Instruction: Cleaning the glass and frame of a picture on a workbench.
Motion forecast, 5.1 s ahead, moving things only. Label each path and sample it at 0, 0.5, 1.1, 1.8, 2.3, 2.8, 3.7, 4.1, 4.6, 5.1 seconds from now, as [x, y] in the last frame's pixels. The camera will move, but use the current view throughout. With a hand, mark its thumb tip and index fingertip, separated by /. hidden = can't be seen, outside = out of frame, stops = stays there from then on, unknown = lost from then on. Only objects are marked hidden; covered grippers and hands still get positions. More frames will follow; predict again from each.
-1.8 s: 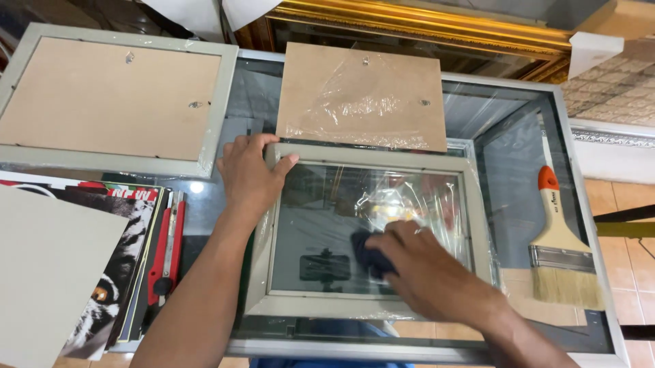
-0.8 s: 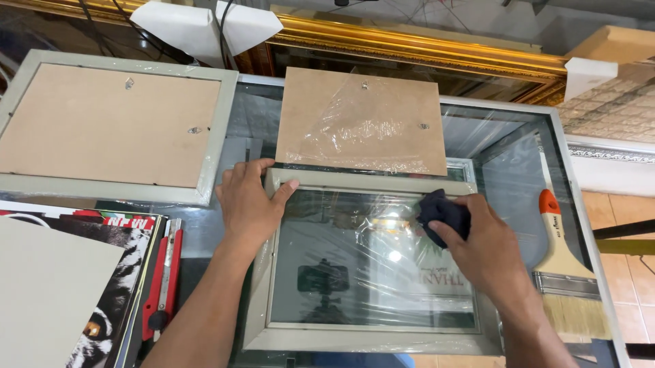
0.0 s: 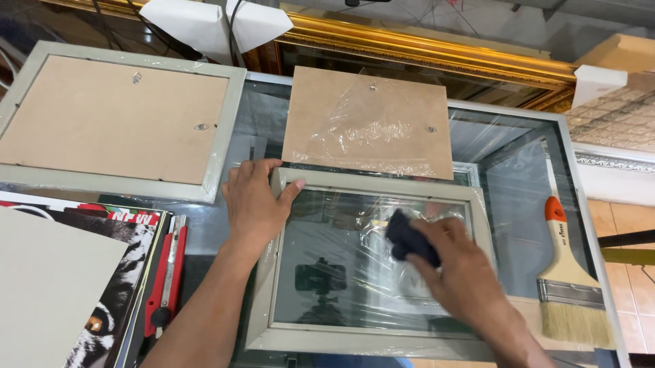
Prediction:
dark navy cleaning cloth: [410, 240] [391, 276] [327, 196] [383, 260] [327, 210] [314, 206] [417, 307] [316, 198] [334, 210] [393, 272]
left hand: [299, 183]/[277, 165] [378, 308]/[400, 244] [335, 222]/[337, 177] [376, 286]/[382, 243] [332, 242]/[325, 207] [323, 235]/[313, 200] [400, 328]/[422, 282] [327, 229]/[312, 189] [338, 237]/[328, 197] [386, 295]/[392, 251]
right hand: [416, 262]/[413, 226] [385, 304]/[397, 258] [457, 203]/[449, 184] [459, 201]/[450, 182] stops

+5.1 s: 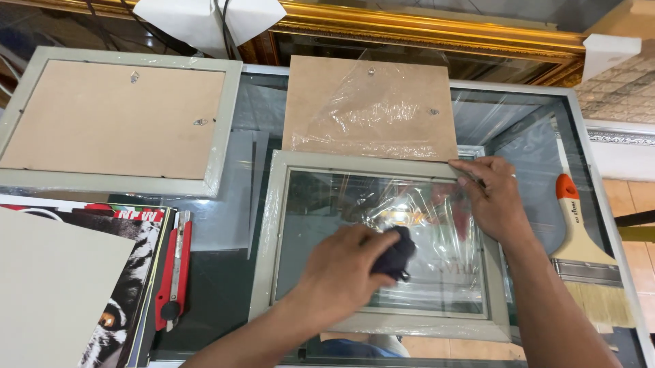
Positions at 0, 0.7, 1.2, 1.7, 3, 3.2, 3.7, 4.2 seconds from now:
dark navy cleaning cloth: [394, 254] [363, 219] [409, 276] [405, 274] [414, 294] [365, 232] [408, 292] [377, 236]
left hand: [388, 277]/[392, 233] [357, 244]/[362, 202] [399, 300]/[409, 257] [396, 295]/[404, 250] [406, 318]/[414, 271] [362, 259]/[365, 215] [396, 315]/[413, 270] [372, 266]/[370, 224]

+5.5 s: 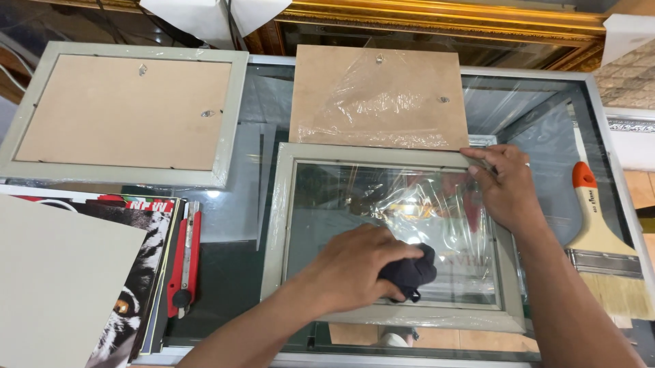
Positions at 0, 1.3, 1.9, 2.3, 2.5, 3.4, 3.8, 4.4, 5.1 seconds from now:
dark navy cleaning cloth: [410, 271] [405, 260] [402, 260] [371, 214] [408, 272] [367, 209] [348, 199] [419, 214] [459, 191]
left hand: [398, 287]/[409, 245] [394, 281]/[407, 240] [386, 280]/[405, 240] [367, 239]/[375, 193] [392, 288]/[413, 249] [363, 241]/[366, 197] [347, 225]/[347, 180] [330, 198]/[324, 150] [296, 156]/[287, 142]
right hand: [477, 173]/[465, 154] [476, 173]/[465, 154] [472, 173]/[462, 154] [470, 170]/[459, 151] [470, 171]/[459, 151] [470, 170]/[461, 150] [468, 171]/[459, 151] [421, 216]/[415, 191] [455, 204]/[458, 169]

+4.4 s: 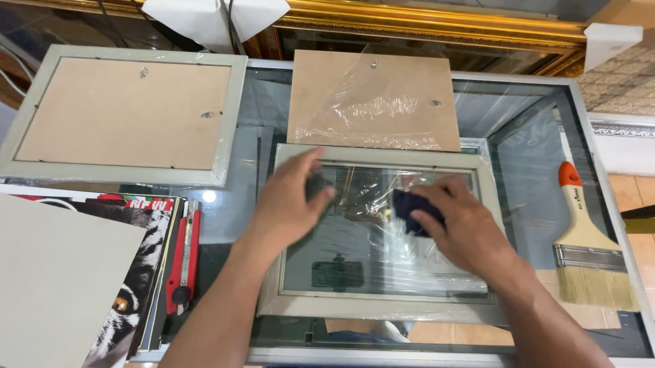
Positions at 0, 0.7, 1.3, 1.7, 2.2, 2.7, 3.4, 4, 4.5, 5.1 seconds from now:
dark navy cleaning cloth: [417, 213] [455, 191] [455, 201] [413, 230] [393, 249] [384, 254] [389, 253] [398, 248] [378, 262] [374, 272]
left hand: [330, 197]/[325, 150] [296, 157]/[288, 143] stops
right hand: [419, 215]/[413, 190] [452, 203]/[454, 170] [453, 212]/[451, 177] [418, 238]/[405, 212] [404, 257]/[387, 228] [396, 265]/[377, 236] [405, 261]/[385, 235] [410, 259]/[392, 230] [393, 272]/[372, 247] [386, 284]/[366, 257]

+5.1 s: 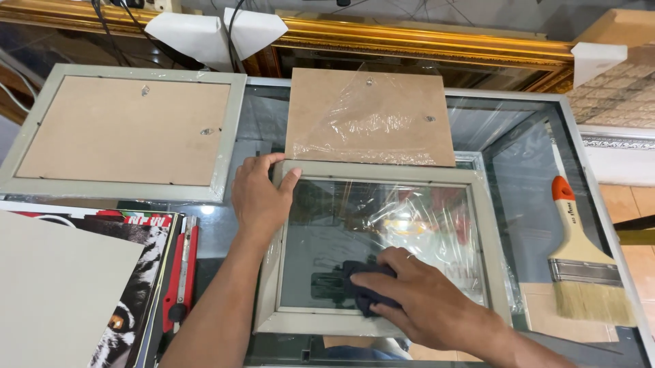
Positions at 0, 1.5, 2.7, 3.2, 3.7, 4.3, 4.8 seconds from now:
dark navy cleaning cloth: [370, 287] [393, 257] [390, 249] [331, 182] [342, 190] [430, 206] [417, 188]
left hand: [295, 172]/[282, 159] [298, 173]/[283, 161] [384, 268]/[387, 226] [339, 202]/[316, 172] [344, 211]/[333, 183] [419, 228]/[414, 198] [409, 214]/[403, 186]
right hand: [383, 300]/[362, 272] [408, 266]/[395, 236] [397, 261]/[402, 221] [447, 191]/[447, 167] [448, 185]/[446, 166] [456, 178]/[444, 168] [464, 171]/[446, 164]

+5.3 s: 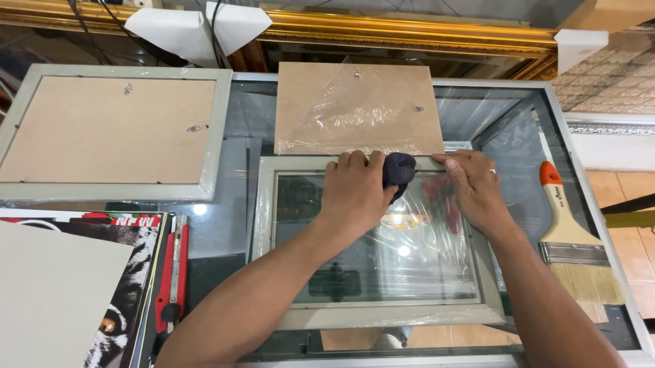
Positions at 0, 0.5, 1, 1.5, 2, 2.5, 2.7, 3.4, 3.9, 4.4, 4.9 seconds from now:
dark navy cleaning cloth: [398, 173] [427, 215] [444, 274] [435, 256] [399, 208] [348, 188] [403, 264] [408, 271] [378, 230] [339, 180] [381, 234]
left hand: [393, 193]/[379, 168] [411, 230]/[408, 202] [421, 280]/[431, 248] [413, 263]/[416, 231] [381, 224]/[380, 204] [328, 190]/[328, 182] [376, 253]/[379, 244] [380, 262]/[388, 248] [353, 230]/[356, 215] [327, 192]/[319, 164] [364, 247]/[365, 214]

